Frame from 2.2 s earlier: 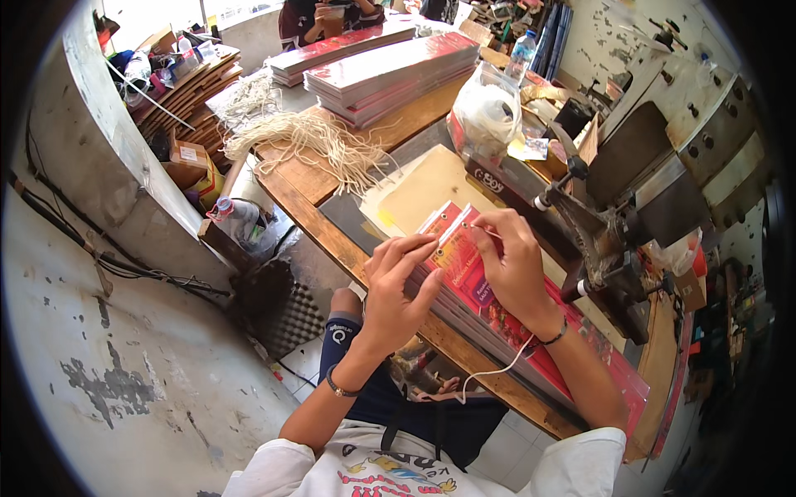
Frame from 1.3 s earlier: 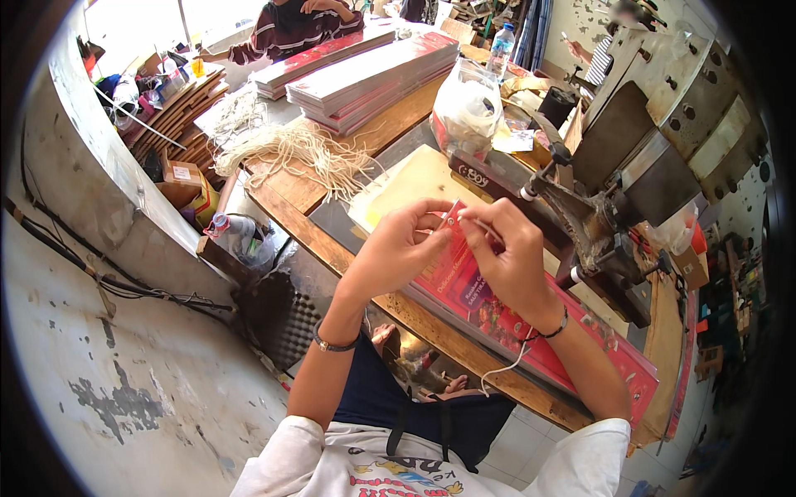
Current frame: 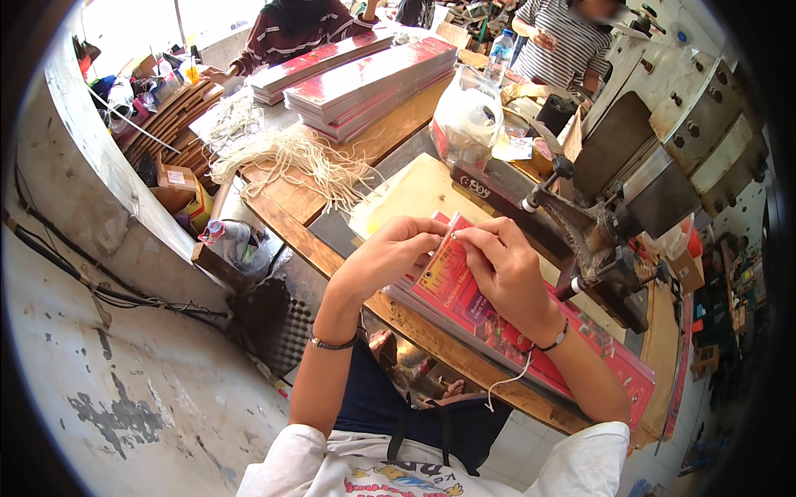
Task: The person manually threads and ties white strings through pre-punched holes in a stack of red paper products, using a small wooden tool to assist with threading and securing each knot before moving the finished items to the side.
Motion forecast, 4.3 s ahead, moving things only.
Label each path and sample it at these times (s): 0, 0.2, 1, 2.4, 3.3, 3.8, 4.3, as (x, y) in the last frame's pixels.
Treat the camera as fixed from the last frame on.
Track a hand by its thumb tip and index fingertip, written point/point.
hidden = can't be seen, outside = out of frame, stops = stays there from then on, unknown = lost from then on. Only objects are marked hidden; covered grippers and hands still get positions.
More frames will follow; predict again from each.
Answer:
red printed paper product: (532, 328) (536, 329) (529, 323) (508, 310) (504, 308) (506, 306) (511, 312)
white string: (529, 357) (529, 357) (528, 350) (519, 335) (519, 337) (520, 339) (524, 343)
left hand: (436, 236)/(449, 238) (444, 238)/(453, 240) (443, 247)/(453, 231) (444, 254)/(453, 238) (434, 256)/(450, 242) (440, 257)/(448, 244) (444, 254)/(447, 243)

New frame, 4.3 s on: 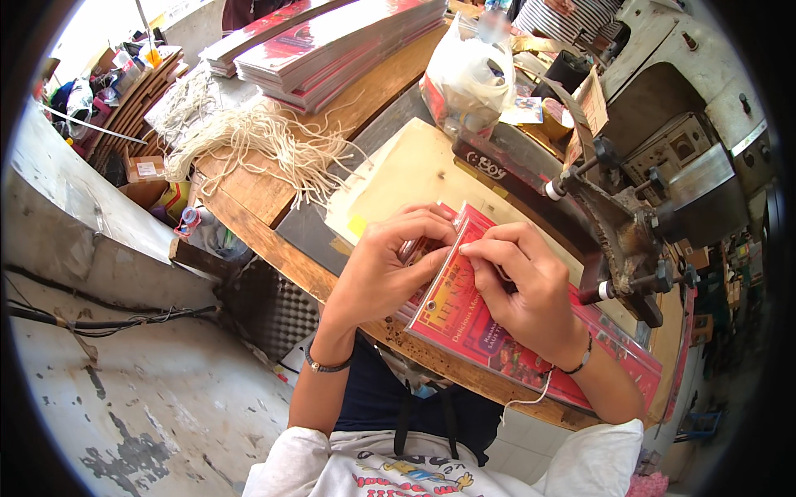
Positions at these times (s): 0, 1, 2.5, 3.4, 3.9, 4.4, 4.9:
red printed paper product: (535, 335) (543, 337) (559, 334) (553, 337) (563, 337) (557, 343) (555, 339)
white string: (549, 376) (555, 380) (556, 389) (548, 393) (552, 388) stops
left hand: (450, 257)/(453, 243) (446, 260)/(457, 242) (451, 254)/(454, 241) (441, 275)/(454, 259) (431, 270)/(442, 254) (437, 266)/(440, 254) (438, 268)/(451, 244)
right hand: (478, 267)/(471, 248) (476, 265)/(470, 246) (471, 268)/(469, 252) (464, 282)/(459, 264) (460, 282)/(454, 260) (465, 287)/(470, 260) (467, 273)/(465, 255)

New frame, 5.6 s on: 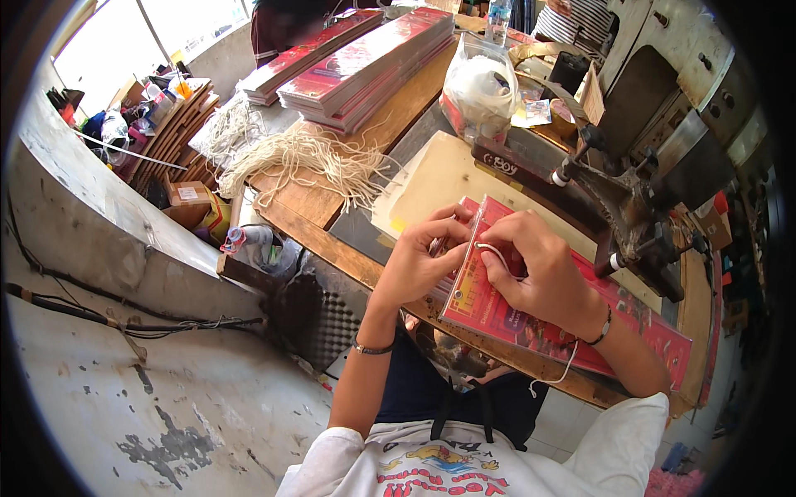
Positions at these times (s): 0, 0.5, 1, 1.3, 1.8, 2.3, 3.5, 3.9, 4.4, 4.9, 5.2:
red printed paper product: (566, 308) (566, 308) (578, 310) (583, 307) (583, 296) (585, 311) (555, 304) stops
white string: (575, 350) (572, 348) (570, 343) (568, 339) (570, 356) (575, 365) (539, 231) (473, 238) (498, 231) (514, 215) (489, 221)
wooden-handled awl: hidden hidden hidden hidden hidden hidden hidden (351, 95) (351, 95) (433, 147) (456, 186)
left hand: (469, 249)/(473, 242) (465, 245)/(474, 232) (476, 254)/(484, 224) (475, 282)/(486, 220) (483, 233)/(485, 216) (480, 240)/(481, 235) (412, 218)/(414, 209) (355, 143)/(358, 125) (385, 139)/(405, 121) (432, 158)/(445, 147) (450, 192)/(465, 185)
right hand: (490, 257)/(490, 238) (496, 248)/(493, 235) (505, 236)/(491, 219) (503, 247)/(504, 217) (515, 311)/(501, 219) (501, 326)/(493, 231) (527, 213)/(498, 202) (472, 233)/(455, 223) (477, 226)/(460, 227) (522, 205)/(510, 252) (523, 208)/(490, 251)

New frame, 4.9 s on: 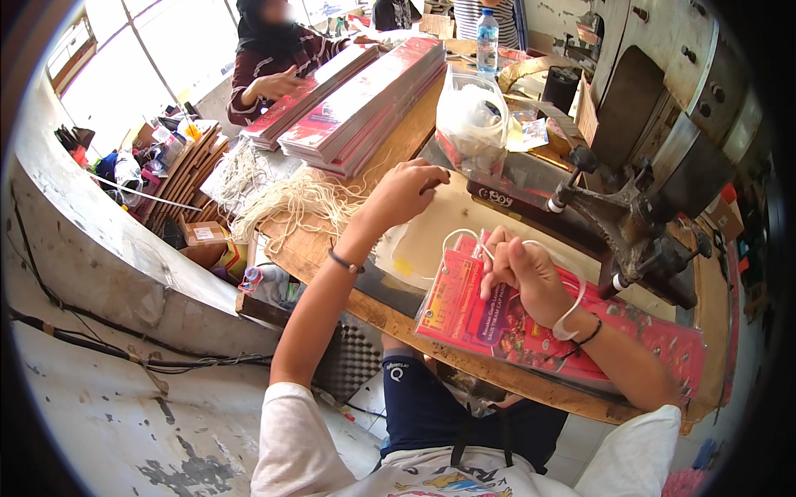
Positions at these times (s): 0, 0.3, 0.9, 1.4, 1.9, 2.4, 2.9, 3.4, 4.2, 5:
red printed paper product: (562, 323) (562, 323) (560, 325) (565, 330) (548, 343) (548, 343) (548, 343) (548, 343) (548, 343) (529, 351)
white string: (510, 248) (484, 258) (492, 254) (481, 247) (504, 268) (448, 291) (437, 308) (459, 268) (451, 272) (452, 281)
wooden-handled awl: (430, 185) (454, 223) (449, 227) stops
left hand: (433, 193)/(445, 181) (451, 227)/(466, 219) (437, 282)/(447, 266) (433, 275)/(438, 271) (417, 262)/(420, 259) (397, 273)/(406, 271) (386, 281)/(398, 275) (430, 278)/(434, 274) (431, 288)/(429, 287) (421, 390)/(423, 343)
right hand: (515, 239)/(509, 285) (516, 243)/(489, 285) (512, 244)/(479, 246) (511, 242)/(490, 272) (579, 189)/(530, 199) (456, 300)/(450, 285) (447, 304)/(446, 296) (447, 293)/(449, 280) (444, 296)/(441, 282) (435, 345)/(430, 334)

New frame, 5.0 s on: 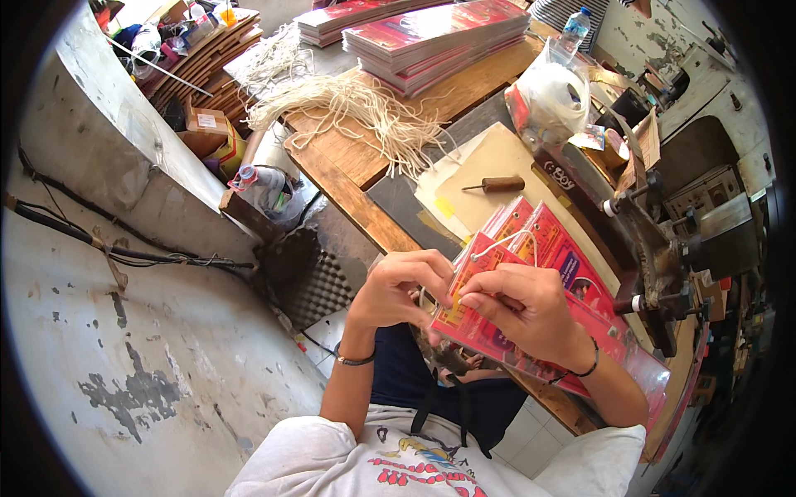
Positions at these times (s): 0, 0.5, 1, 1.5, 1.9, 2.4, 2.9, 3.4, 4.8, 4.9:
red printed paper product: (547, 335) (579, 312) stops
white string: (510, 239) (545, 232) (552, 234) (550, 236) (546, 236) (534, 238) (531, 240) (491, 263) (474, 244) (470, 253)
left hand: (433, 347)/(450, 296) (478, 309)/(478, 280) (490, 320)/(464, 294) (485, 305)/(474, 291) (488, 300)/(481, 305) (475, 300)/(480, 279) (483, 295)/(486, 280) (466, 280)/(464, 283) (457, 259)/(445, 230) (456, 249)/(442, 220)
right hand: (470, 302)/(467, 288) (519, 267)/(512, 260) (509, 281)/(508, 271) (505, 289)/(503, 277) (509, 295)/(508, 279) (511, 300)/(503, 279) (507, 298)/(504, 277) (521, 279)/(514, 265) (486, 255)/(491, 247) (481, 262)/(486, 250)

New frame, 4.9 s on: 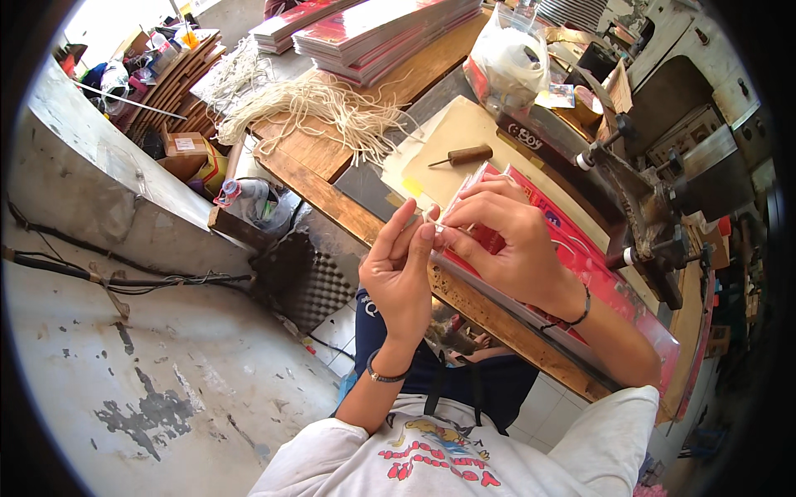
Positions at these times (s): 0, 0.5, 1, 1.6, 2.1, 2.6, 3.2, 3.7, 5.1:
red printed paper product: (567, 273) (565, 289) (582, 289) (591, 300) stops
white string: (440, 229) (459, 241) (459, 227) (472, 242) (463, 234) (456, 239) stops
left hand: (426, 227)/(409, 201) (429, 223)/(410, 193) (394, 184)/(382, 164) (452, 172)/(447, 157) (450, 179)/(450, 169) (454, 188)/(458, 174) (450, 184)/(438, 168) (444, 186)/(432, 174) (454, 196)/(454, 173)
right hand: (452, 236)/(456, 223) (463, 277)/(473, 186) (510, 307)/(508, 220) (472, 183)/(468, 160) (480, 182)/(472, 169) (476, 187)/(466, 163) (474, 183)/(471, 168) (472, 187)/(469, 179) (481, 198)/(473, 183)

